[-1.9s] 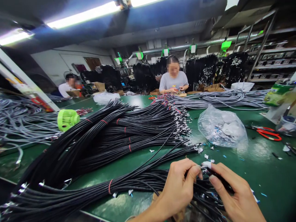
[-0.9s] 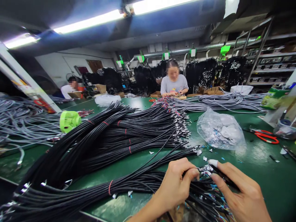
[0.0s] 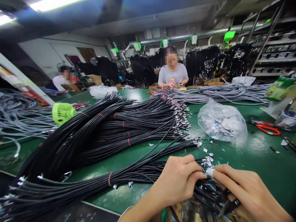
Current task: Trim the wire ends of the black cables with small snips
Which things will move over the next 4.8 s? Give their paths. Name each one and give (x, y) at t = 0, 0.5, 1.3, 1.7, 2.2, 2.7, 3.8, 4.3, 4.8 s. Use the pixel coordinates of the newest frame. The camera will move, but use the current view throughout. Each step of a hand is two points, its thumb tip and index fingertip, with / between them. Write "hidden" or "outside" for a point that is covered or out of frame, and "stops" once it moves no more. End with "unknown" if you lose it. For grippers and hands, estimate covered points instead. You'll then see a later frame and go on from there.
small black snips: (228, 202) (212, 202) (226, 164) (222, 170) hidden hidden hidden hidden (223, 175)
black cable with stripped end: (199, 173) (197, 175) (185, 170) (188, 168) (189, 168) (189, 168) (189, 169) (189, 168) (190, 165)
left hand: (201, 173)/(201, 179) (202, 174)/(198, 181) (192, 165)/(196, 172) (193, 165)/(196, 171) (194, 164)/(197, 171) (194, 165)/(197, 170) (195, 166)/(199, 172) (195, 167)/(201, 170) (194, 163)/(200, 170)
right hand: (231, 182)/(211, 175) (221, 189)/(207, 180) (211, 165)/(212, 149) (219, 172)/(213, 165) (219, 177)/(213, 172) (221, 179)/(212, 174) (218, 176)/(214, 169) (216, 174)/(211, 164) (209, 169)/(204, 162)

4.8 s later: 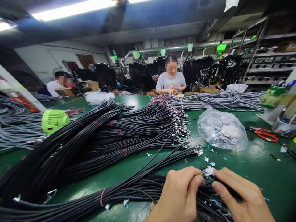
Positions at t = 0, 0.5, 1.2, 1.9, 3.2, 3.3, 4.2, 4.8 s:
small black snips: (231, 191) (231, 190) (231, 191) (232, 190) (233, 205) (233, 204) (237, 192) (237, 192)
black cable with stripped end: (194, 178) (193, 178) (195, 178) (194, 190) (198, 187) (198, 187) (194, 186) (194, 185)
left hand: (199, 177)/(205, 184) (200, 178)/(207, 181) (198, 179)/(202, 192) (211, 192)/(212, 199) (205, 184)/(206, 197) (205, 184)/(206, 196) (205, 185)/(208, 194) (207, 184)/(209, 196)
right hand: (216, 183)/(208, 175) (216, 182)/(210, 176) (213, 188)/(212, 178) (211, 182)/(220, 199) (218, 186)/(211, 178) (216, 185)/(207, 178) (215, 184)/(213, 178) (215, 183)/(211, 177)

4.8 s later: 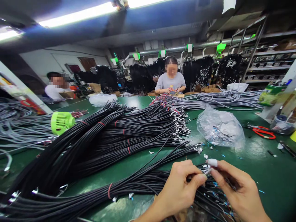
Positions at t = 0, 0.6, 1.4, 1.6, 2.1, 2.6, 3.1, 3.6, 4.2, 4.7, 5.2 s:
small black snips: (230, 181) (229, 187) (233, 181) (237, 179) (240, 185) (240, 198) (236, 184) (236, 188) (234, 186) (231, 181) (232, 166)
black cable with stripped end: (192, 176) (193, 180) (193, 176) (193, 177) (194, 177) (192, 174) (193, 175) (193, 176) (199, 187) (199, 184) (194, 173)
left hand: (203, 175)/(205, 186) (206, 179)/(207, 191) (205, 175)/(205, 181) (204, 175)/(205, 185) (205, 175)/(206, 180) (201, 170)/(203, 179) (205, 174)/(205, 179) (206, 175)/(204, 180) (205, 187)/(206, 194) (209, 186)/(208, 189) (203, 172)/(206, 176)
right hand: (211, 174)/(207, 169) (214, 177)/(210, 177) (212, 173)/(206, 166) (215, 173)/(210, 168) (216, 174)/(214, 165) (218, 181)/(216, 173) (214, 175)/(209, 163) (214, 179)/(208, 168) (215, 177)/(209, 183) (212, 174)/(207, 174) (211, 166)/(207, 160)

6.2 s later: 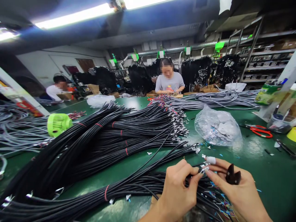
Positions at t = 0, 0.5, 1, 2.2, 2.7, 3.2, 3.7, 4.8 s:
small black snips: (233, 176) (233, 178) (237, 185) (230, 158) (225, 178) (225, 180) (222, 173) (223, 180)
black cable with stripped end: (191, 176) (190, 174) (188, 173) (188, 169) (190, 175) (187, 174) (187, 174) (184, 173)
left hand: (197, 173)/(198, 182) (196, 171)/(200, 177) (198, 168)/(201, 177) (194, 167)/(198, 172) (199, 170)/(199, 178) (200, 172)/(198, 179) (203, 175)/(207, 174) (197, 173)/(196, 178)
right hand: (207, 172)/(205, 163) (207, 174)/(207, 167) (214, 174)/(207, 163) (229, 157)/(219, 148) (207, 170)/(205, 172) (207, 171)/(204, 172) (204, 170)/(204, 181) (208, 175)/(198, 169)

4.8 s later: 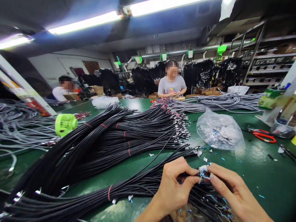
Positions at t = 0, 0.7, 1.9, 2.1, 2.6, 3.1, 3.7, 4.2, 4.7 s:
small black snips: (224, 184) (227, 182) (220, 174) (219, 170) (236, 168) (225, 183) (226, 184) (228, 181) (221, 185)
left hand: (199, 176)/(198, 180) (198, 175)/(199, 176) (204, 180)/(204, 184) (203, 176)/(203, 178) (197, 166)/(198, 185) (200, 172)/(200, 177) (195, 173)/(198, 177) (198, 169)/(200, 187) (201, 172)/(196, 194)
right hand: (210, 178)/(199, 172) (209, 178)/(200, 178) (207, 176)/(205, 179) (204, 174)/(207, 176) (220, 161)/(219, 161) (210, 177)/(203, 171) (209, 178)/(203, 173) (210, 177)/(207, 176) (208, 178)/(205, 185)

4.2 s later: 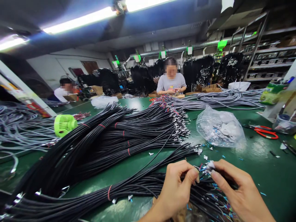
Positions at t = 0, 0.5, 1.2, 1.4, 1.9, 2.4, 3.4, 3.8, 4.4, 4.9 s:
small black snips: (228, 181) (221, 185) (225, 170) (253, 166) (224, 177) (229, 172) (255, 159) (226, 182) (229, 187) (228, 186)
black cable with stripped end: (186, 175) (189, 179) (190, 179) (185, 176) (188, 177) (190, 180) (189, 181) (187, 176) (188, 177) (190, 179)
left hand: (197, 169)/(199, 187) (200, 172)/(196, 194) (204, 172)/(197, 194) (199, 168)/(192, 191) (203, 175)/(197, 195) (202, 173)/(197, 197) (205, 177)/(204, 198) (198, 175)/(200, 178) (197, 177)/(199, 180) (197, 177)/(200, 179)
right hand: (209, 177)/(207, 175) (207, 177)/(205, 184) (206, 170)/(216, 185) (232, 152)/(237, 167) (206, 176)/(208, 191) (219, 164)/(222, 171) (228, 153)/(234, 168) (212, 179)/(206, 166) (211, 179)/(202, 174) (211, 179)/(202, 173)

